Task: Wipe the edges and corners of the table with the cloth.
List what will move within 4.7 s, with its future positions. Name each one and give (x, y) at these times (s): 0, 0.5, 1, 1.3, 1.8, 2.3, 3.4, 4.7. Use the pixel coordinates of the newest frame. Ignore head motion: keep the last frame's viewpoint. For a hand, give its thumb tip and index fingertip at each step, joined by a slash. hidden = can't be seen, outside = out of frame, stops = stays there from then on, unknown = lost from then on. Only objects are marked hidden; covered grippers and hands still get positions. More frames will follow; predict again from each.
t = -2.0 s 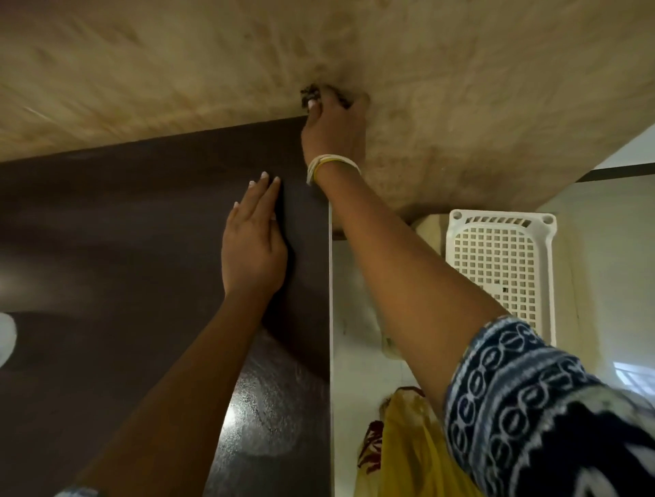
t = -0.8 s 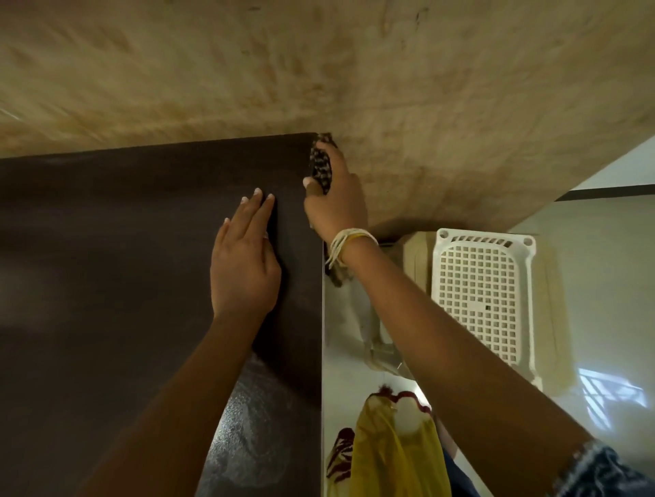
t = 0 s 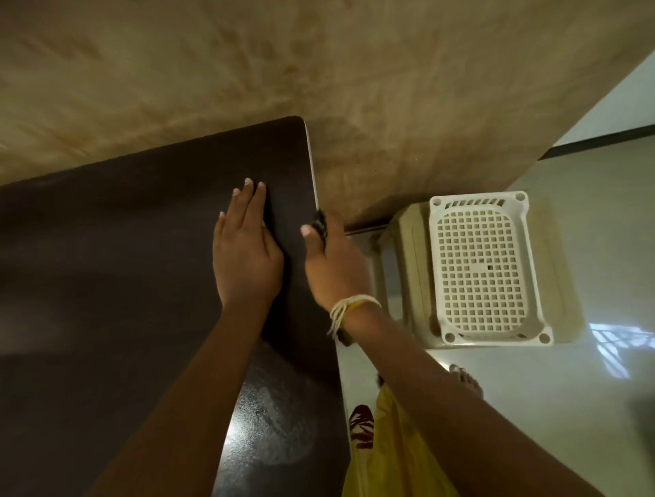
brown and black checked cloth: (320, 225) (304, 131) (331, 311) (319, 235) outside outside (204, 352) outside
left hand: (256, 224)/(256, 183) (256, 224)/(255, 181) (259, 239)/(264, 202) (262, 354)/(260, 315) (237, 430)/(245, 392) (128, 481)/(144, 447) (114, 476)/(122, 438) outside
right hand: (304, 222)/(314, 209) (294, 139)/(301, 131) (319, 316)/(329, 290) (309, 252)/(326, 235) outside outside/(271, 459) (162, 368)/(160, 327) outside/(279, 484)

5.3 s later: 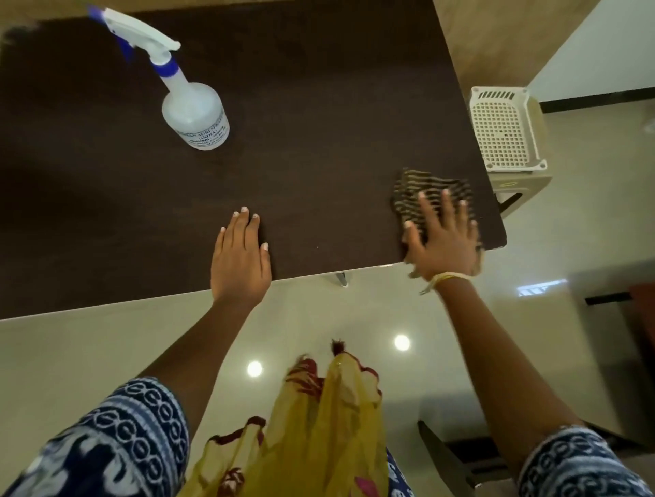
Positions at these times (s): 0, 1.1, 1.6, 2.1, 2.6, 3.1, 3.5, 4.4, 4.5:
brown and black checked cloth: (435, 210) (177, 231) (7, 254) outside (4, 150) outside (0, 127) (48, 46) (40, 45)
left hand: (261, 243)/(251, 220) (12, 308)/outside outside outside outside outside outside (14, 121)/(24, 118) (15, 122)/(24, 119)
right hand: (416, 224)/(430, 198) (143, 242)/(168, 214) outside outside outside outside outside (13, 25)/(44, 27) (4, 28)/(32, 30)

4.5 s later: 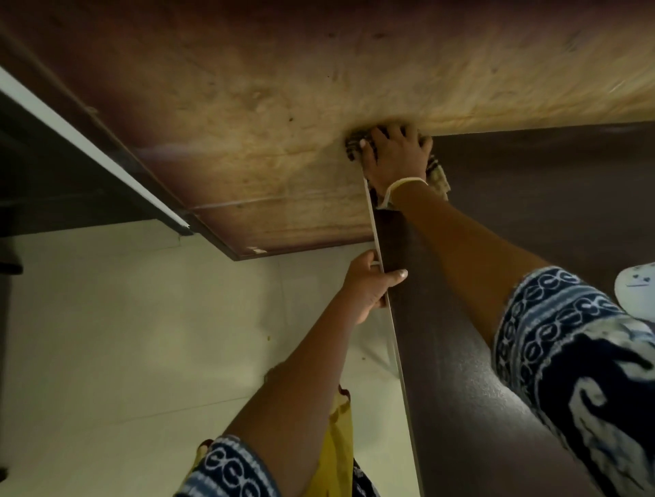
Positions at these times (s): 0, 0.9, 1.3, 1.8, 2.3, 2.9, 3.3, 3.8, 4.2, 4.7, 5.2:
brown and black checked cloth: (395, 164) (416, 162) (418, 168) (475, 170) (438, 242) (461, 417) outside outside outside outside outside
left hand: (407, 275)/(398, 263) (407, 276)/(403, 261) (404, 276)/(400, 264) (403, 271)/(400, 260) (376, 274)/(393, 274) (412, 415)/(417, 407) outside outside outside outside outside
right hand: (366, 146)/(374, 141) (408, 143)/(418, 132) (394, 174)/(397, 148) (459, 173)/(468, 148) (419, 259)/(416, 224) (436, 425)/(443, 380) outside/(456, 468) outside outside outside outside

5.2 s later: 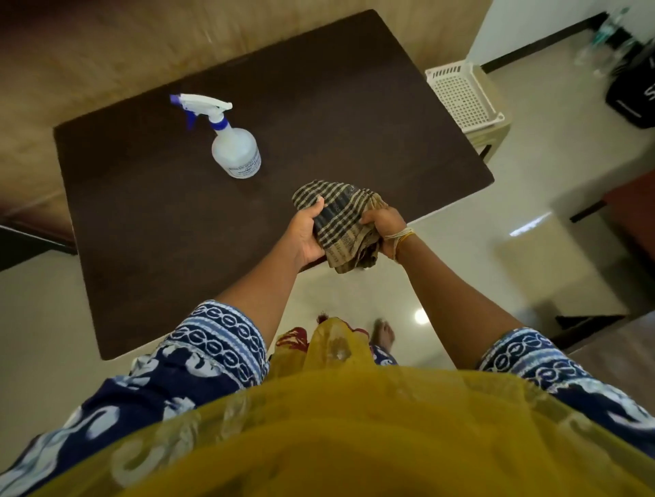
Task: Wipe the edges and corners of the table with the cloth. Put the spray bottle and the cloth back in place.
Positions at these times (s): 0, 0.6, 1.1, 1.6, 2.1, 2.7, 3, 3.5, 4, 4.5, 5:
brown and black checked cloth: (342, 222) (317, 213) stops
white spray bottle with blue nozzle: (232, 144) (232, 144) (231, 147) (260, 130) (410, 77) (530, 23) (526, 13) (479, 50) (459, 73) stops
left hand: (325, 203)/(340, 212) (281, 217)/(275, 201) (233, 165)/(216, 162) (257, 141)/(246, 138) (414, 87)/(397, 81) (547, 45)/(516, 23) (535, 39)/(510, 25) (482, 63)/(464, 58) (462, 93)/(447, 88) (459, 83)/(447, 64) (445, 158)/(421, 137)
right hand: (359, 223)/(359, 214) (327, 191)/(332, 192) (223, 146)/(225, 121) (245, 115)/(251, 105) (414, 50)/(415, 48) outside outside (481, 37)/(482, 38) (463, 67)/(462, 62) (491, 59)/(491, 65) (466, 122)/(453, 122)

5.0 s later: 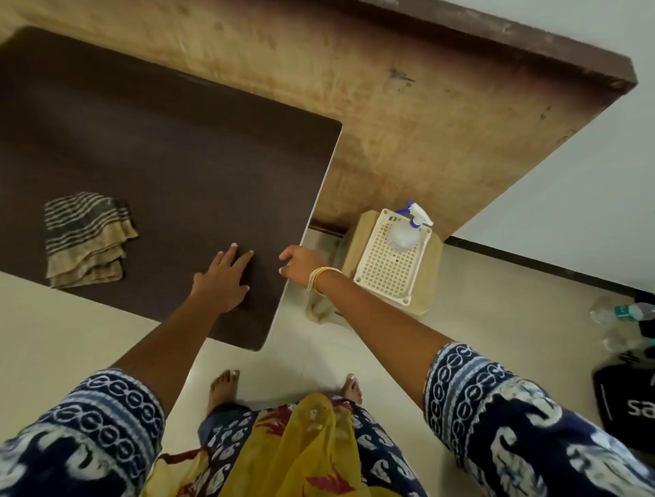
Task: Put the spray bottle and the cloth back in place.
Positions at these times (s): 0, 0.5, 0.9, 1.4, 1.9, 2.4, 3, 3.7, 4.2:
brown and black checked cloth: (87, 239) (87, 239) (94, 231) (138, 232) (251, 247) (388, 262) (422, 271) (386, 272) (388, 272)
left hand: (247, 287)/(249, 250) (156, 244)/(170, 238) (95, 249)/(63, 233) (127, 225)/(131, 229) (231, 243)/(254, 214) (375, 239)/(370, 240) (421, 258)/(414, 253) (374, 251)/(375, 248) (381, 274)/(392, 255)
right hand: (283, 270)/(283, 261) (199, 261)/(209, 260) (172, 252)/(187, 262) (177, 250)/(188, 268) (271, 222)/(257, 228) (416, 252)/(409, 249) (453, 263)/(447, 263) (416, 264)/(419, 267) (387, 279)/(398, 262)

